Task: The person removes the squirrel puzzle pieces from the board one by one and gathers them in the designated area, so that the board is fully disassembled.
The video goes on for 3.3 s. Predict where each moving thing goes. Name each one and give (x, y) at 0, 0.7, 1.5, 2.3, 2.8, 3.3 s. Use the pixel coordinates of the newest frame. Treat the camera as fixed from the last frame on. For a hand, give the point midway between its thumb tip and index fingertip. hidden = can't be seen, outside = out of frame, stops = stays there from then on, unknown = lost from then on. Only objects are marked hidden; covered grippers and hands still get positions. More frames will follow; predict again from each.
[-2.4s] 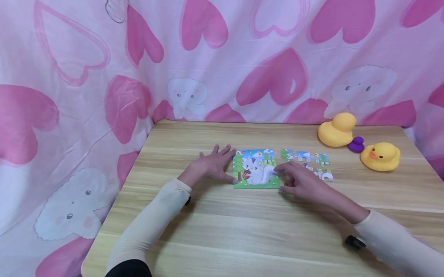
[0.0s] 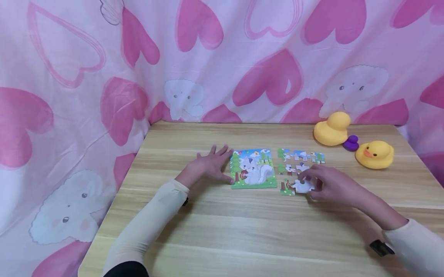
right hand: (305, 189) (308, 192) (265, 181) (267, 180) (266, 179) (278, 176)

